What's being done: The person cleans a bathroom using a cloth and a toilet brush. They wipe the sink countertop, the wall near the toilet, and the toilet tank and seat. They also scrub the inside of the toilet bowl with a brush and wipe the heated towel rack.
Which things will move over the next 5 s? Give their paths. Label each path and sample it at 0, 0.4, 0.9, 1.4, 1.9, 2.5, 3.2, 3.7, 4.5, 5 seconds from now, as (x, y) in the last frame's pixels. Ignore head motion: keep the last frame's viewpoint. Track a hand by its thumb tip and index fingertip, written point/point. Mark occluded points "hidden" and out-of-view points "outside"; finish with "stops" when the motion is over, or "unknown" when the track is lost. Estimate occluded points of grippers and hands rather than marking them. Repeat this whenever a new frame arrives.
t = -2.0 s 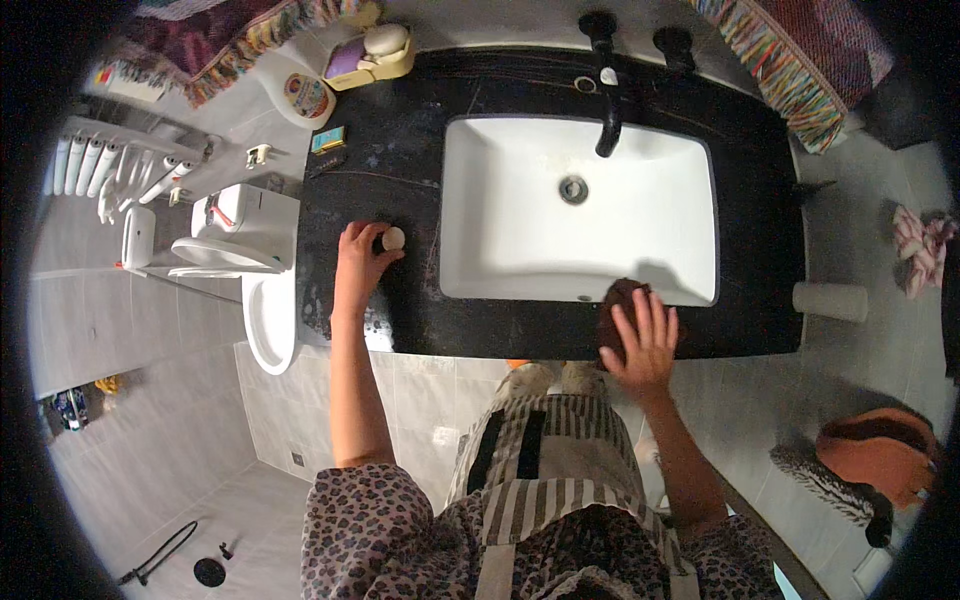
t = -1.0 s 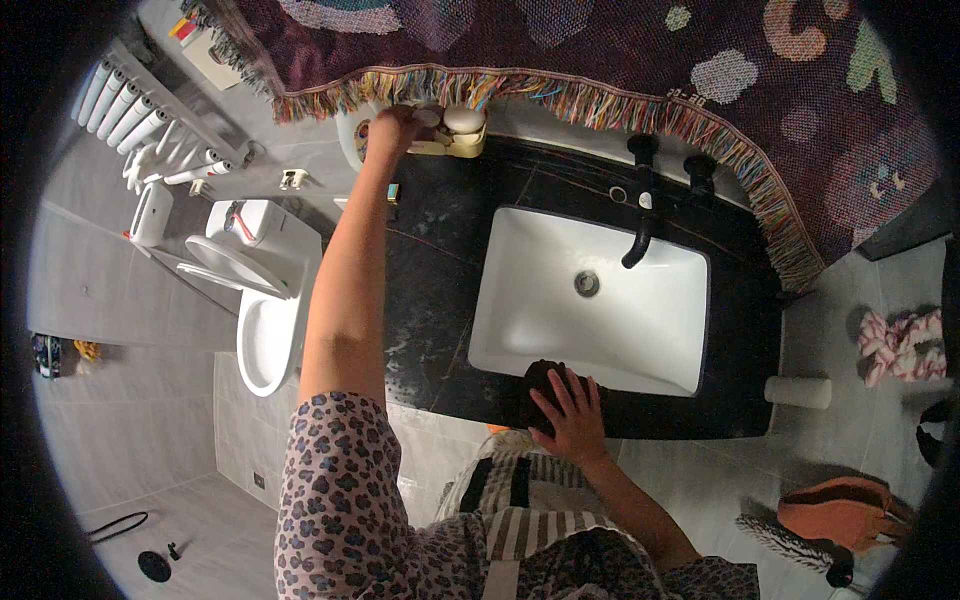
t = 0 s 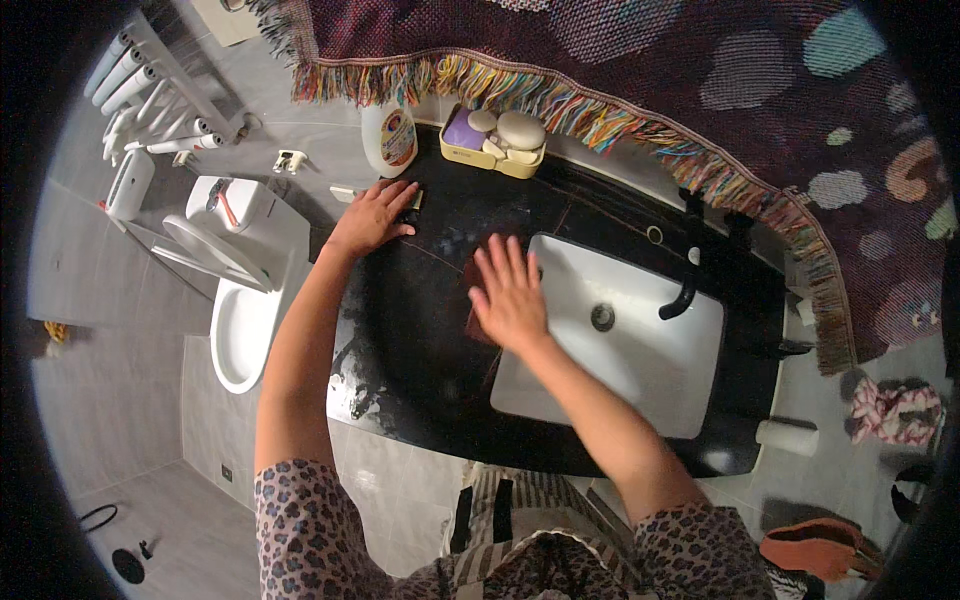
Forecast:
dark brown cleaning cloth: (489, 304) (507, 224) (417, 416) (596, 241) (492, 233) (470, 182) (453, 330) (463, 330) (376, 248) (387, 294)
small teal and gold box: (415, 199) (386, 272) (347, 399) (341, 435) (357, 364) (304, 364) (383, 145) (478, 195) (475, 170) (475, 170)
left hand: (411, 229)/(414, 183) (402, 223)/(416, 182) (348, 398)/(310, 368) (349, 435)/(314, 414) (366, 371)/(333, 349) (317, 369)/(290, 346) (389, 143)/(388, 146) (466, 208)/(470, 189) (460, 282)/(449, 238) (295, 436)/(276, 414)
right hand: (474, 290)/(484, 253) (488, 208)/(499, 177) (412, 418)/(397, 406) (622, 222)/(646, 218) (456, 231)/(474, 194) (452, 189)/(445, 165) (404, 349)/(380, 324) (404, 349)/(390, 329) (386, 269)/(363, 247) (353, 310)/(336, 291)

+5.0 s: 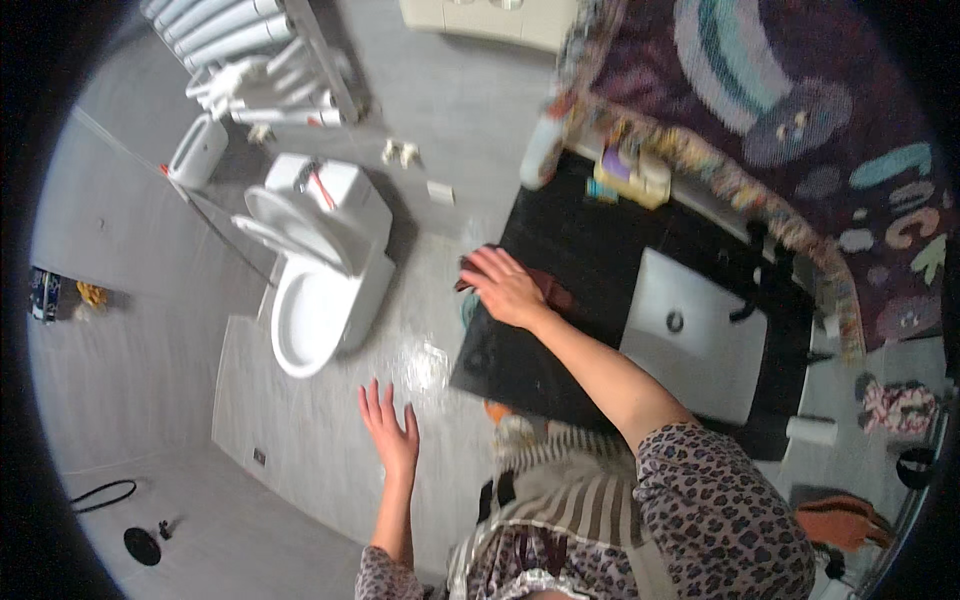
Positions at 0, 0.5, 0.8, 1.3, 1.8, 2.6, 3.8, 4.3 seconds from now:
dark brown cleaning cloth: (518, 283) (525, 275) (492, 386) (577, 327) (511, 376) (583, 413) (643, 417) (763, 443)
left hand: (410, 412)/(395, 390) (411, 459)/(394, 440) (409, 460)/(390, 440) (421, 438)/(404, 419) (443, 454)/(424, 436) (444, 422)/(433, 401) (547, 443)/(552, 424) (636, 462)/(648, 447)
right hand: (482, 295)/(467, 277) (516, 284)/(513, 255) (468, 403)/(450, 379) (595, 295)/(579, 288) (509, 392)/(503, 362) (586, 430)/(581, 412) (648, 434)/(647, 419) (756, 458)/(757, 451)

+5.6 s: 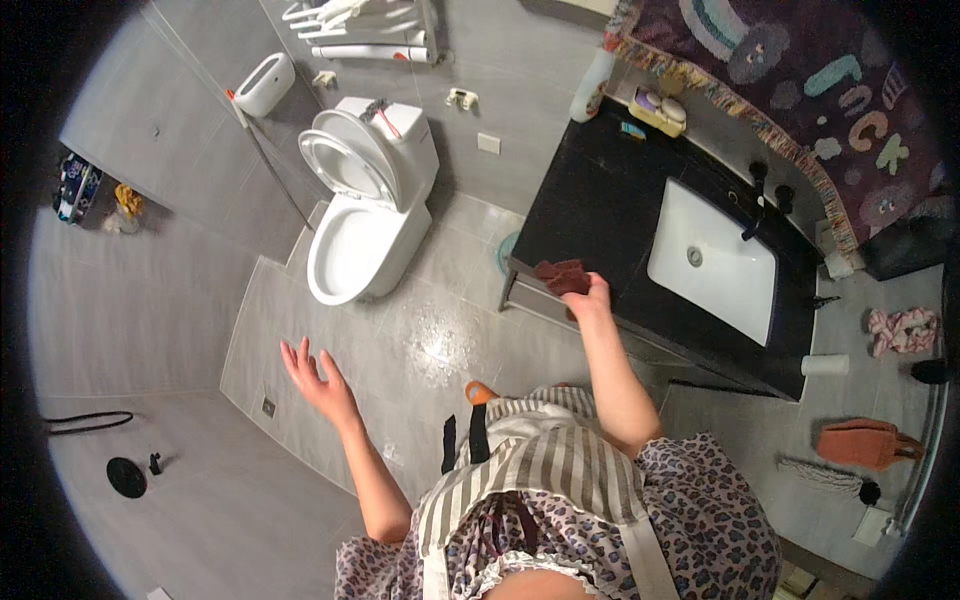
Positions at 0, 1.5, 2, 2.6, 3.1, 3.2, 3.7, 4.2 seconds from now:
dark brown cleaning cloth: (564, 277) (475, 185) (468, 215) (461, 104) (447, 114) (447, 118) (447, 122) (443, 111)
small black plastic piece: hidden (457, 98) (457, 97) (452, 96) (445, 106) (445, 111) (443, 116) (436, 107)
left hand: (322, 353)/(305, 338) (451, 110)/(446, 108) (455, 99)/(456, 93) (447, 103)/(453, 87) (441, 111)/(439, 102) (439, 116)/(438, 109) (438, 120)/(434, 111) (433, 111)/(427, 101)
right hand: (584, 271)/(579, 263) (476, 179)/(502, 174) (470, 211)/(491, 209) (459, 99)/(464, 95) (446, 111)/(452, 105) (445, 116)/(451, 110) (445, 121)/(449, 114) (441, 114)/(442, 105)

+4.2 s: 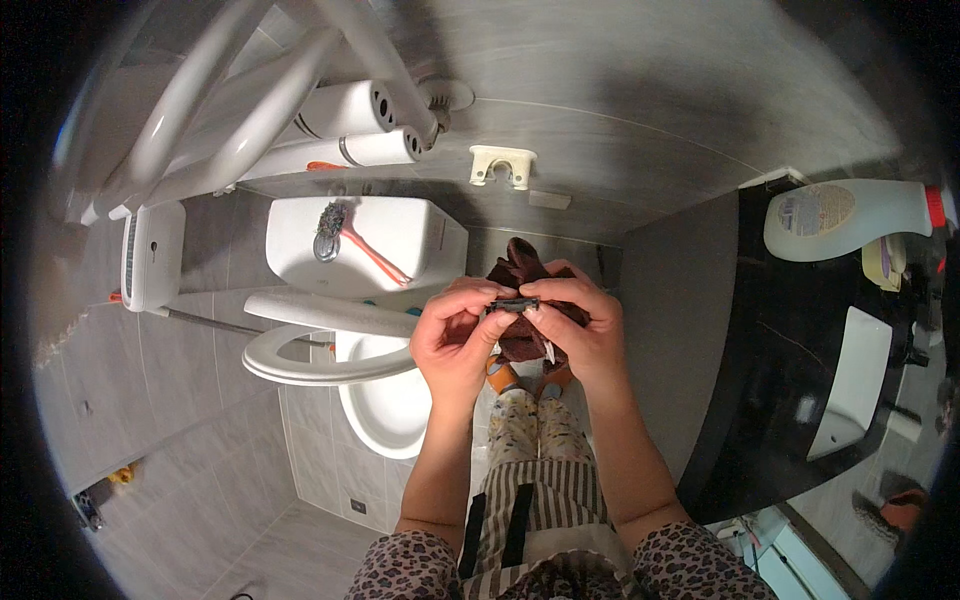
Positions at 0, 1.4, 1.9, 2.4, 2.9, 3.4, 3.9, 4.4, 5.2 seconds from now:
dark brown cleaning cloth: (533, 307) (523, 329) (558, 369) (554, 424) (545, 449) (552, 453) (563, 398) (508, 168) (504, 164)
small black plastic piece: (513, 304) (503, 324) (545, 345) (538, 402) (531, 384) (592, 363) hidden hidden hidden
left hand: (508, 316)/(484, 296) (499, 325)/(481, 311) (544, 356)/(542, 342) (537, 413)/(531, 408) (527, 392)/(523, 381) (593, 374)/(586, 355) (517, 323)/(516, 316) (472, 274)/(478, 265) (464, 280)/(470, 270)
right hand: (529, 315)/(524, 290) (516, 338)/(517, 308) (557, 348)/(555, 341) (544, 406)/(541, 400) (532, 434)/(539, 416) (540, 440)/(545, 423) (556, 393)/(561, 373) (472, 188)/(463, 170) (484, 191)/(459, 174)

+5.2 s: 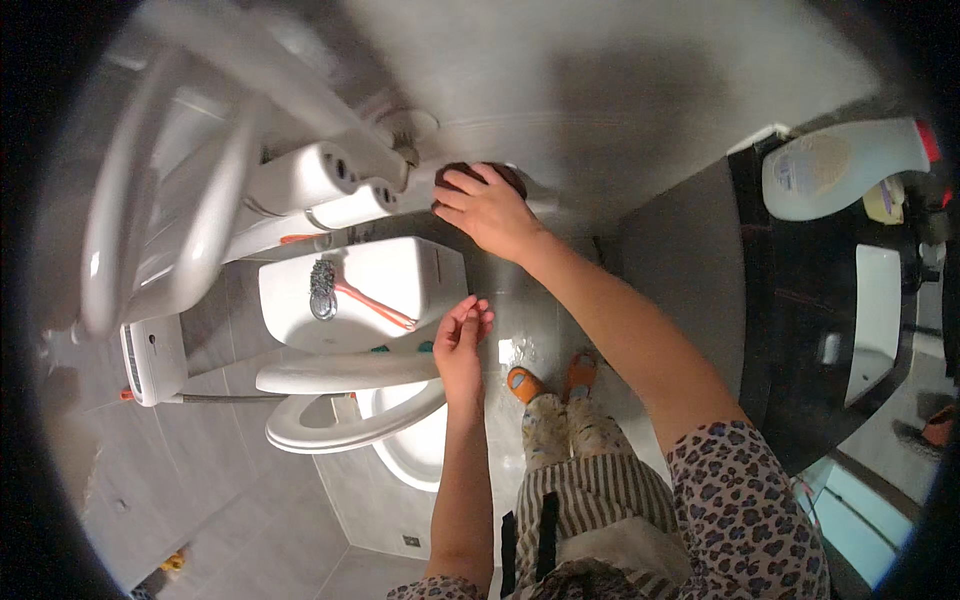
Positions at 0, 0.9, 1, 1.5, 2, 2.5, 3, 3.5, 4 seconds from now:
dark brown cleaning cloth: (480, 183) (483, 226) (498, 222) (455, 270) (440, 246) (658, 211) (651, 130) (715, 31) outside
left hand: (468, 311)/(471, 299) (458, 322)/(463, 311) (463, 323)/(468, 312) (449, 343)/(453, 334) (449, 351)/(454, 340) (474, 339)/(478, 330) (484, 347)/(490, 338) (487, 353)/(493, 344) (494, 368)/(499, 360)
right hand: (466, 216)/(437, 204) (484, 173)/(482, 186) (488, 177)/(480, 191) (463, 232)/(451, 229) (439, 213)/(439, 218) (638, 217)/(679, 199) (671, 89)/(680, 93) (686, 27)/(704, 35) outside

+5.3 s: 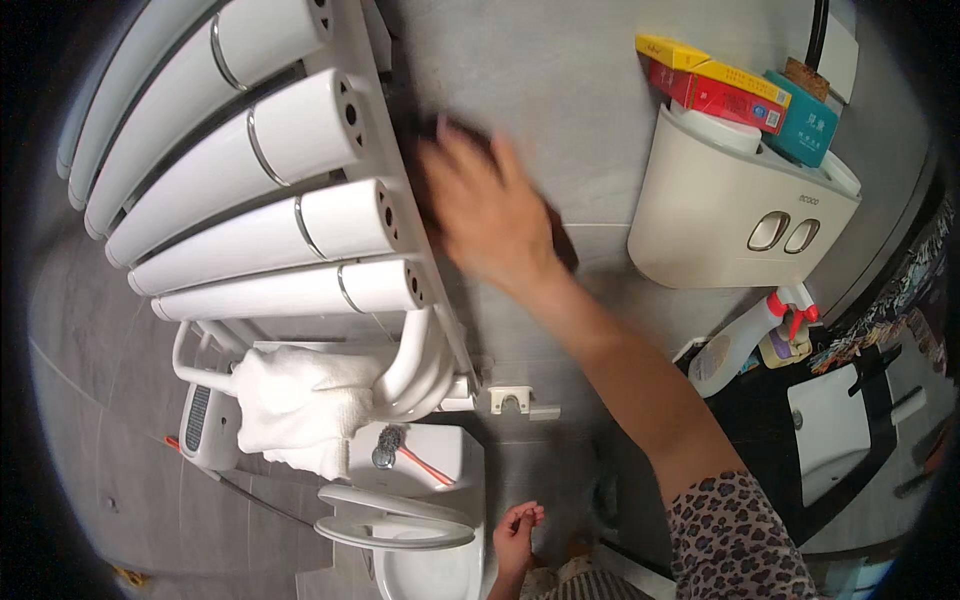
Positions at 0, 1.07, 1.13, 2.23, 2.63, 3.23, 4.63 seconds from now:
dark brown cleaning cloth: (483, 187) (485, 117) (476, 132) (502, 162) (495, 165) (530, 193) (581, 364)
left hand: (530, 510)/(537, 504) (485, 400)/(444, 342) (489, 396)/(453, 337) (471, 401)/(444, 344) (458, 403)/(434, 345) (480, 422)/(453, 369) (588, 517)/(580, 495)
right hand: (457, 221)/(443, 183) (455, 147)/(445, 111) (440, 155)/(428, 112) (499, 186)/(485, 157) (466, 184)/(451, 156) (524, 221)/(510, 206) (576, 380)/(554, 367)

